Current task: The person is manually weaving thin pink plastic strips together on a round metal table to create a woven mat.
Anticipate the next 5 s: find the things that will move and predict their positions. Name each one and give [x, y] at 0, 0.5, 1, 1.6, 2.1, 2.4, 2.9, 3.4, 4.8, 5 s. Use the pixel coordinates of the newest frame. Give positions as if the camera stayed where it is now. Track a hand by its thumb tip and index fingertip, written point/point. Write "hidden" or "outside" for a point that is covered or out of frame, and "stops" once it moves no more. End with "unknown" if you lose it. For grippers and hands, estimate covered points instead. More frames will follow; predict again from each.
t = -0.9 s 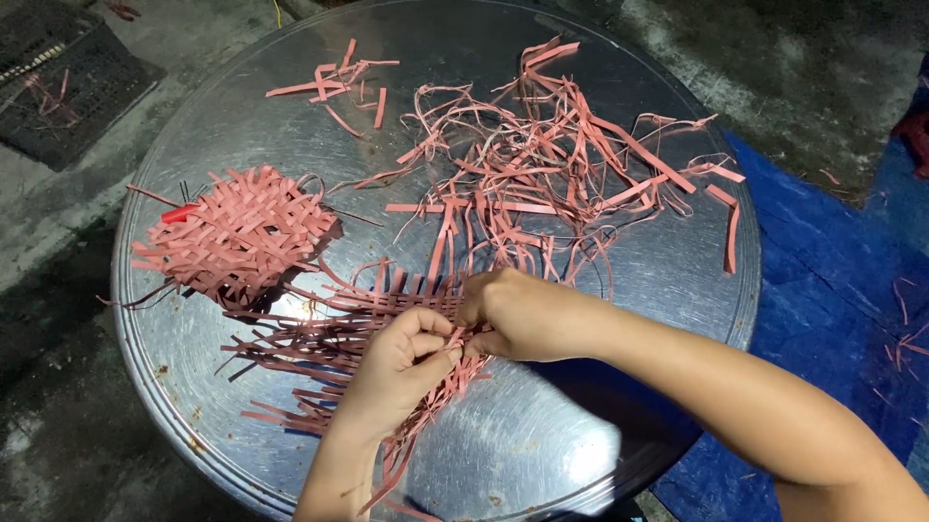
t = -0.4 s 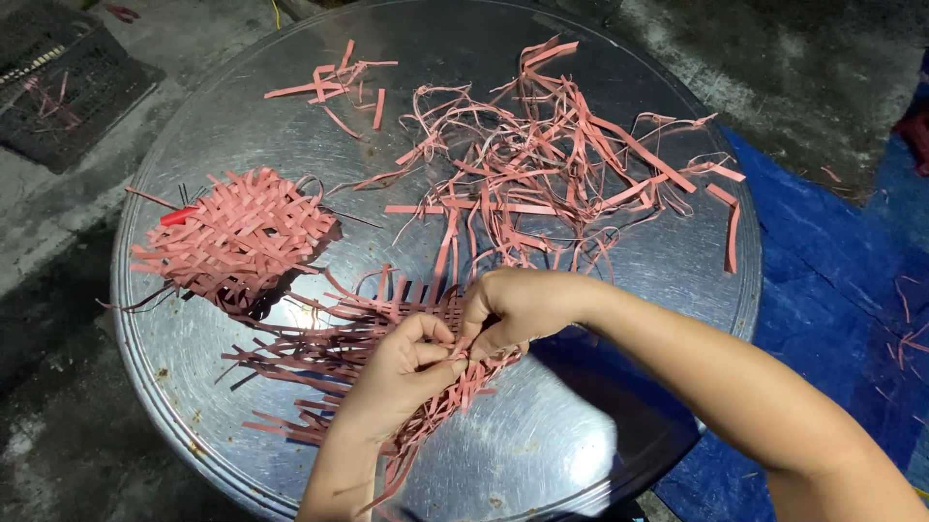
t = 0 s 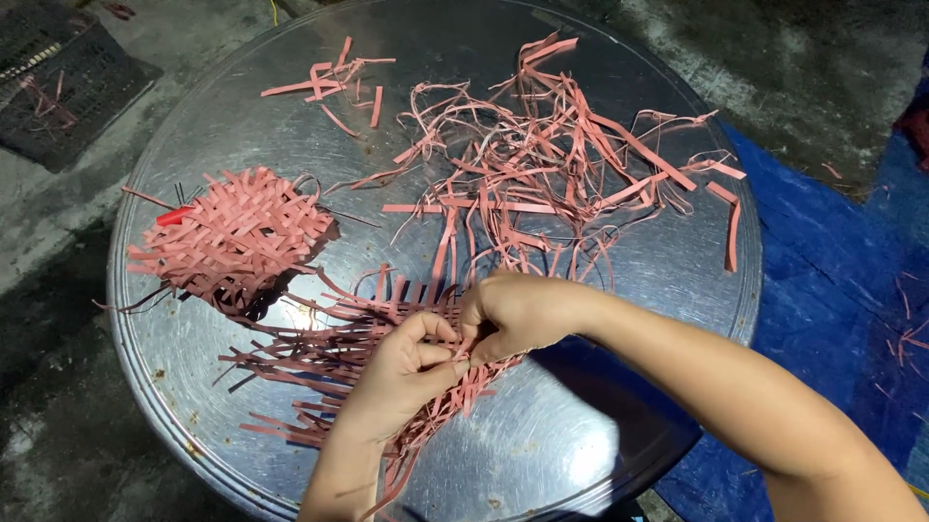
flat pink woven mat: [395, 355] [395, 355] [397, 354] [394, 342] [394, 346] [394, 342] [416, 348] [421, 351] [422, 362] [423, 361]
left hand: [464, 368]/[453, 346] [467, 373]/[456, 353] [469, 374]/[457, 354] [452, 363]/[442, 349] [452, 360]/[444, 345] [456, 365]/[450, 348] [504, 439]/[493, 417] [503, 423]/[498, 407] [526, 424]/[514, 393] [526, 426]/[514, 393]
right hand: [476, 365]/[477, 351] [481, 368]/[479, 363] [484, 364]/[494, 356] [476, 367]/[497, 354] [477, 354]/[463, 332] [484, 363]/[465, 338] [539, 374]/[547, 384] [536, 397]/[518, 389] [530, 384]/[513, 363] [528, 392]/[530, 376]

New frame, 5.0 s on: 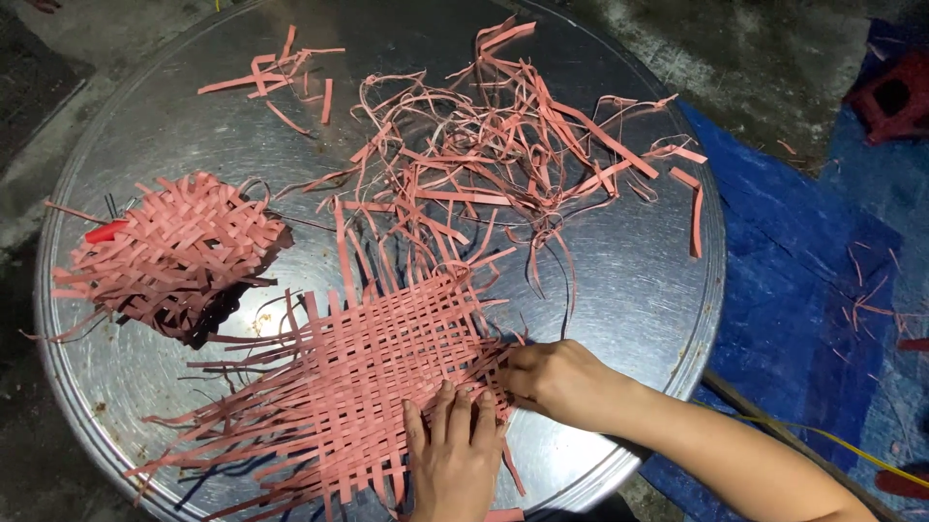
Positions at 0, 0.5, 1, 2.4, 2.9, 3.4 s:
left hand: [501, 431]/[487, 399] [498, 424]/[485, 401] [504, 423]/[485, 407] [505, 431]/[484, 408] [504, 435]/[486, 401] [497, 429]/[489, 419]
right hand: [500, 399]/[502, 381] [509, 392]/[525, 393] [512, 391]/[521, 397] [517, 400]/[505, 396] [521, 407]/[507, 373] [505, 431]/[496, 395]

